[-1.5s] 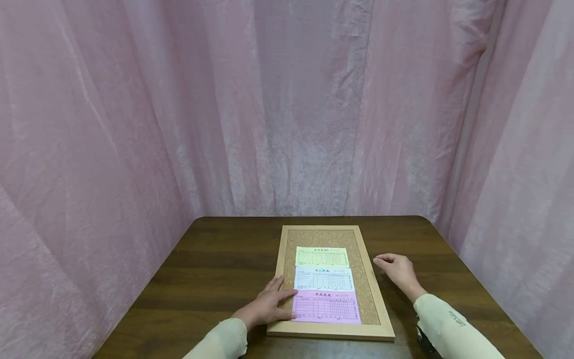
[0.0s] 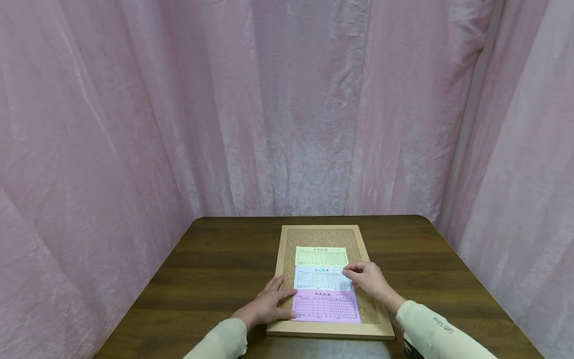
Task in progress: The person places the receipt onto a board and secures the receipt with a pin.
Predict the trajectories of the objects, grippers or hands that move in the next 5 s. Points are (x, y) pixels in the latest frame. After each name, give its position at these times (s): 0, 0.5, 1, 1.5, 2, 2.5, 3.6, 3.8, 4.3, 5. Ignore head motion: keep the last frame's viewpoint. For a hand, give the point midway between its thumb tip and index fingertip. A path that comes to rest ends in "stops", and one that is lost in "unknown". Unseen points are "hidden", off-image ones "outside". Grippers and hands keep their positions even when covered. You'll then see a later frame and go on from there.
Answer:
small push pin: (343, 270) (332, 278) (328, 281) (324, 289) stops
right hand: (340, 271) (329, 279) (324, 282) (321, 289) (320, 293) stops

